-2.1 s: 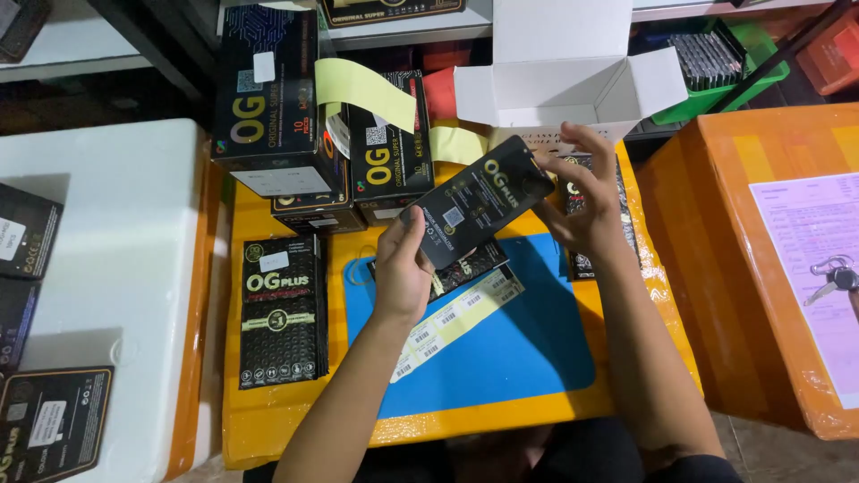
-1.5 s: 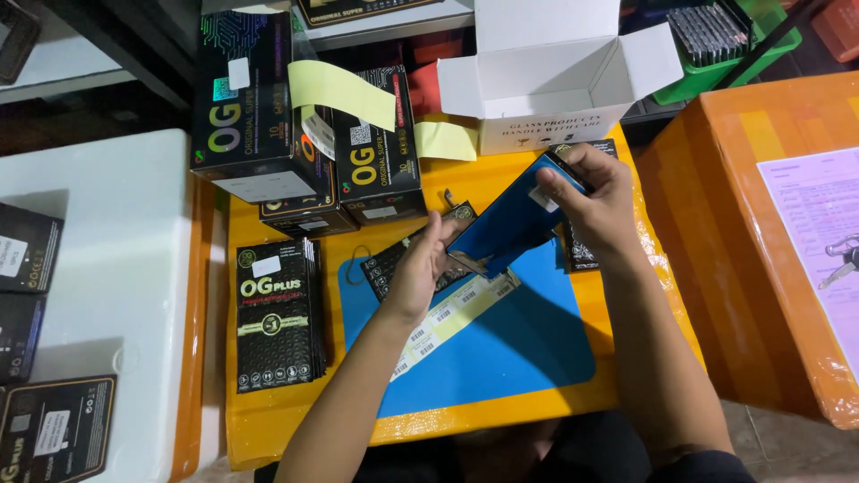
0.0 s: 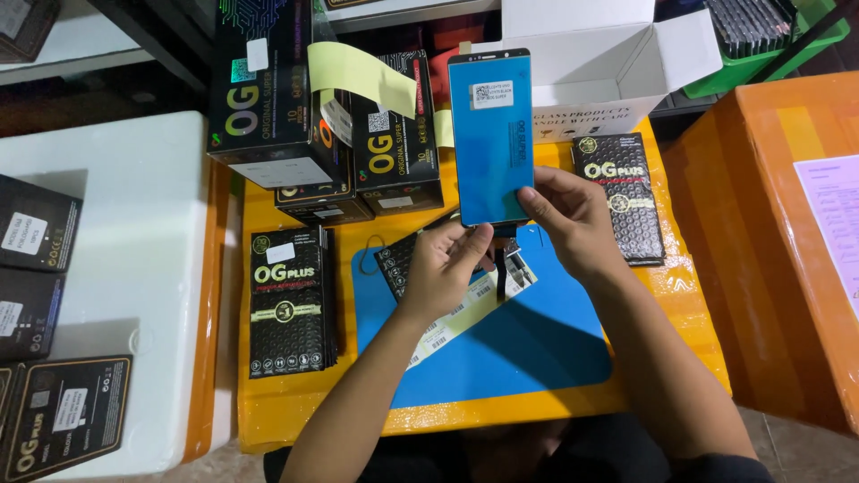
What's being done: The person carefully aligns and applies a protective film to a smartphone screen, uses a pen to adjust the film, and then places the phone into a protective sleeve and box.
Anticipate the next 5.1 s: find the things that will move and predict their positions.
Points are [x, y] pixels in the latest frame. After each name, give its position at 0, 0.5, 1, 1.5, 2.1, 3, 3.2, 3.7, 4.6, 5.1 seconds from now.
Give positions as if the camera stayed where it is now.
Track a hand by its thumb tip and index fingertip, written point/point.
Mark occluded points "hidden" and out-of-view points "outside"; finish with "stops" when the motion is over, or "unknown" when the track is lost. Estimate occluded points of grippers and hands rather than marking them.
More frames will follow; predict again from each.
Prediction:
phone screen with blue film and flex cable: [493, 138] [491, 141] [488, 146] [507, 138] [494, 146] [511, 134] [506, 137] [501, 142] [570, 103] [570, 94]
left hand: [490, 232]/[502, 235] [492, 233]/[503, 243] [499, 240]/[492, 218] [501, 240]/[462, 225] [497, 242]/[501, 247] [501, 230]/[501, 243] [500, 227]/[503, 253] [487, 225]/[503, 265] [515, 252]/[513, 218] [535, 276]/[546, 264]
right hand: [516, 193]/[503, 172] [512, 195]/[503, 173] [501, 205]/[492, 181] [505, 201]/[501, 175] [500, 215]/[497, 187] [516, 196]/[512, 174] [511, 201]/[506, 180] [507, 203]/[503, 179] [559, 167]/[557, 147] [569, 153]/[567, 131]

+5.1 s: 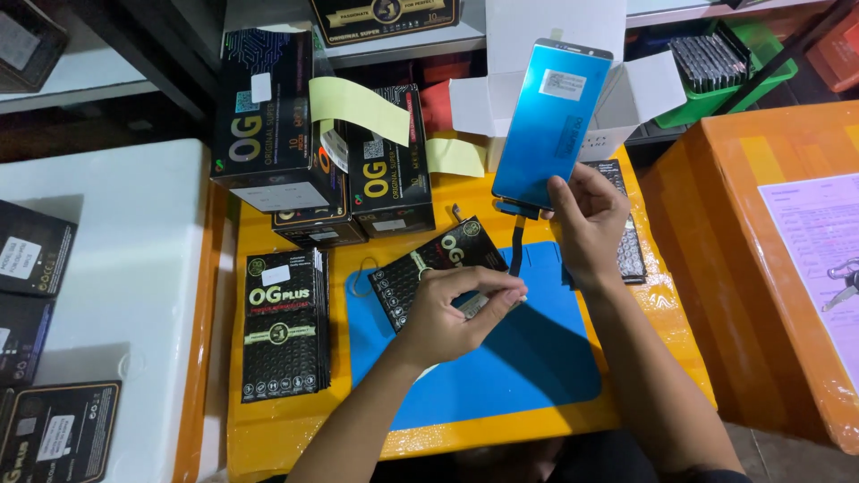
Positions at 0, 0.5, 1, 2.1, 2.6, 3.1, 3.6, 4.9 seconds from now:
phone screen with blue film and flex cable: [550, 125] [491, 162] [479, 172] [464, 233] [491, 203] [476, 204] [447, 237] [452, 201]
left hand: [523, 291]/[533, 280] [501, 284]/[507, 262] [494, 280]/[499, 262] [492, 281]/[497, 278] [496, 271]/[490, 279] [487, 263]/[471, 270] [440, 232]/[441, 232] [444, 239]/[429, 208]
right hand: [552, 178]/[549, 158] [506, 214]/[501, 196] [500, 225]/[493, 209] [498, 253]/[487, 262] [499, 265]/[489, 244] [473, 293]/[484, 188] [451, 320]/[447, 216] [469, 262]/[486, 178]

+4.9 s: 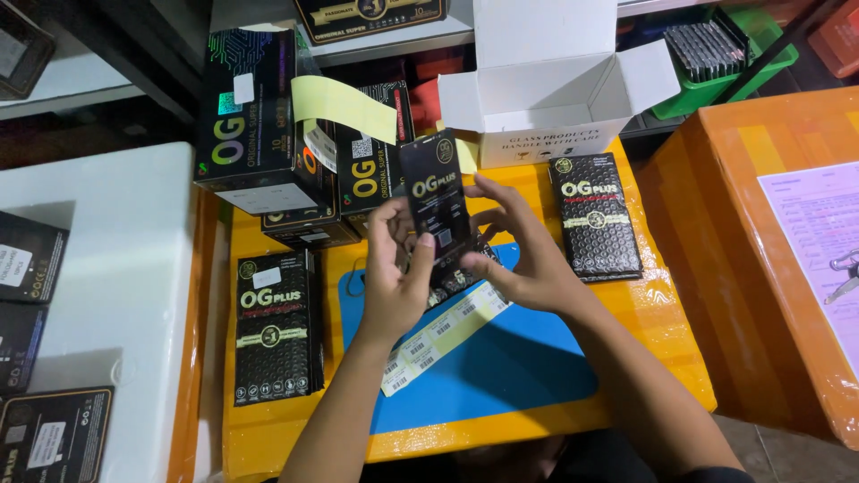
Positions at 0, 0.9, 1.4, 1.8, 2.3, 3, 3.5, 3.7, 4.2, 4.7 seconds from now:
phone screen with blue film and flex cable: [438, 199] [469, 256] [496, 269] [479, 262] [448, 245] [424, 238] [448, 193] [473, 171] [476, 169] [468, 167]
left hand: [430, 238]/[415, 206] [456, 258]/[462, 207] [488, 269]/[497, 223] [471, 252]/[478, 209] [436, 234]/[434, 197] [394, 232]/[402, 196] [478, 269]/[467, 216] [490, 265]/[488, 250] [486, 246]/[506, 256] [494, 252]/[491, 258]
right hand: [457, 260]/[472, 174] [469, 267]/[482, 182] [503, 209]/[503, 176] [472, 245]/[483, 181] [451, 336]/[440, 219] [482, 249]/[462, 210] [477, 251]/[464, 233] [488, 229]/[477, 208] [499, 220]/[489, 200] [483, 223]/[479, 198]

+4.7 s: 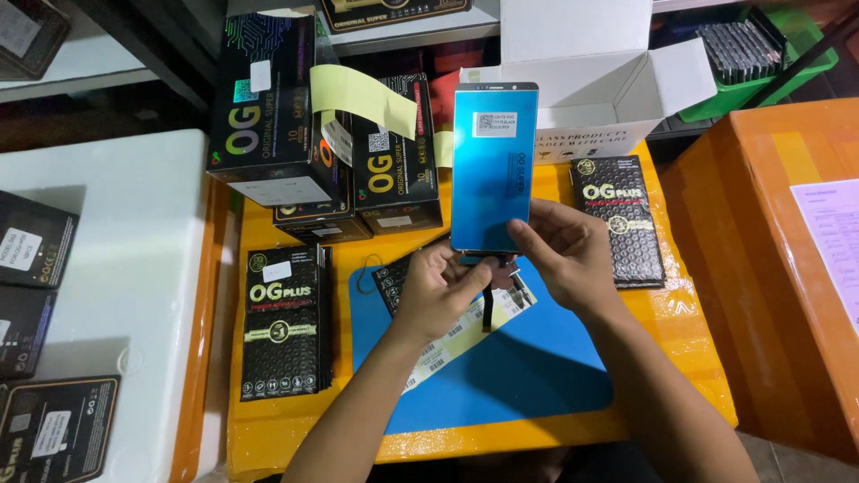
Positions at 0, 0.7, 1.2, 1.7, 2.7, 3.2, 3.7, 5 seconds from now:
phone screen with blue film and flex cable: [491, 168] [552, 130] [548, 129] [495, 158] [466, 211] [491, 217] [435, 199] [476, 191]
left hand: [515, 259]/[511, 264] [518, 282]/[517, 246] [536, 316]/[548, 300] [514, 302]/[512, 272] [492, 276]/[503, 263] [503, 275]/[509, 272] [369, 222]/[362, 221] [432, 229]/[413, 213]
right hand: [504, 227]/[499, 200] [557, 187]/[550, 164] [557, 180]/[549, 159] [506, 211]/[503, 186] [508, 240]/[487, 243] [510, 243]/[492, 242] [514, 223]/[516, 177] [542, 191]/[555, 163]

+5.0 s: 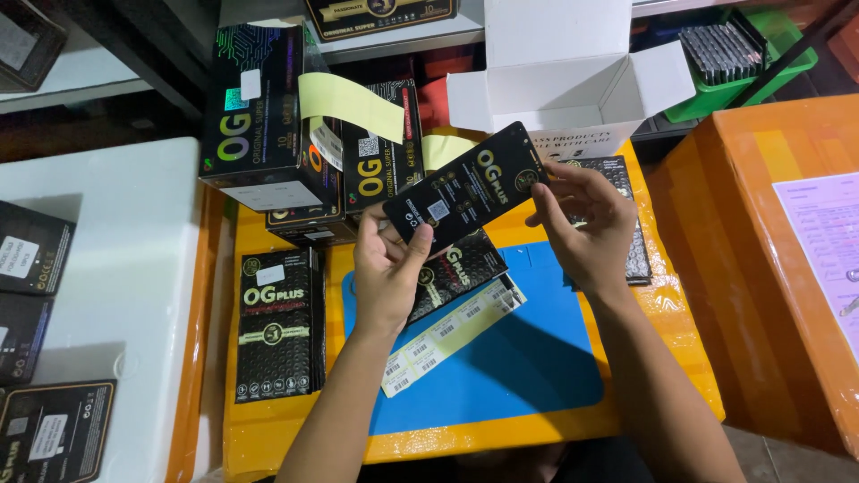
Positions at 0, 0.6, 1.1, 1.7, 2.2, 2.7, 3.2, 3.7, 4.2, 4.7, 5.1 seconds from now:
phone screen with blue film and flex cable: [464, 190] [482, 201] [483, 206] [387, 184] [399, 185] [412, 188] [410, 182] [395, 177] [423, 181] [476, 178] [477, 185]
small white barcode sticker: hidden hidden hidden hidden hidden hidden hidden [491, 227] [505, 157] hidden hidden
left hand: [423, 229]/[405, 213] [435, 228]/[407, 188] [436, 241]/[478, 217] [381, 220]/[373, 183] [386, 223]/[385, 189] [398, 225]/[396, 185] [403, 221]/[393, 183] [423, 247]/[381, 175] [451, 248]/[403, 180] [470, 255]/[443, 190] [483, 282]/[440, 187]
right hand: [529, 189]/[540, 162] [527, 203]/[521, 179] [524, 220]/[523, 166] [474, 311]/[474, 285] [430, 361]/[430, 342] [428, 357]/[431, 347] [423, 378]/[441, 362] [496, 232]/[495, 224] [504, 202]/[517, 182] [483, 222]/[481, 195] [504, 206]/[508, 171]

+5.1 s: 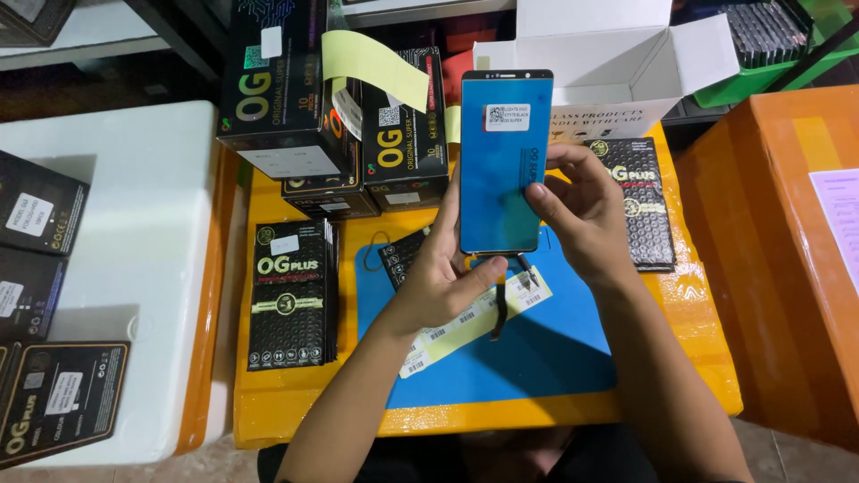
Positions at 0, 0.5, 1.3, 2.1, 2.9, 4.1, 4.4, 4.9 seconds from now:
phone screen with blue film and flex cable: [503, 162] [502, 154] [484, 144] [480, 167] [492, 235] [474, 235] [464, 233] [460, 235]
small white barcode sticker: hidden hidden [553, 172] [484, 185] [538, 158] [476, 234] [463, 250] [470, 238]
left hand: [505, 264]/[465, 163] [495, 243]/[461, 152] [471, 236]/[441, 153] [472, 237]/[457, 174] [506, 241]/[495, 210] [456, 212]/[466, 240] [431, 202]/[458, 225] [434, 201]/[435, 172]
right hand: [530, 186]/[535, 149] [529, 183]/[559, 139] [567, 184]/[581, 174] [497, 225]/[495, 207] [524, 205]/[549, 170] [481, 251]/[498, 241] [472, 241]/[501, 201] [461, 245]/[488, 201]

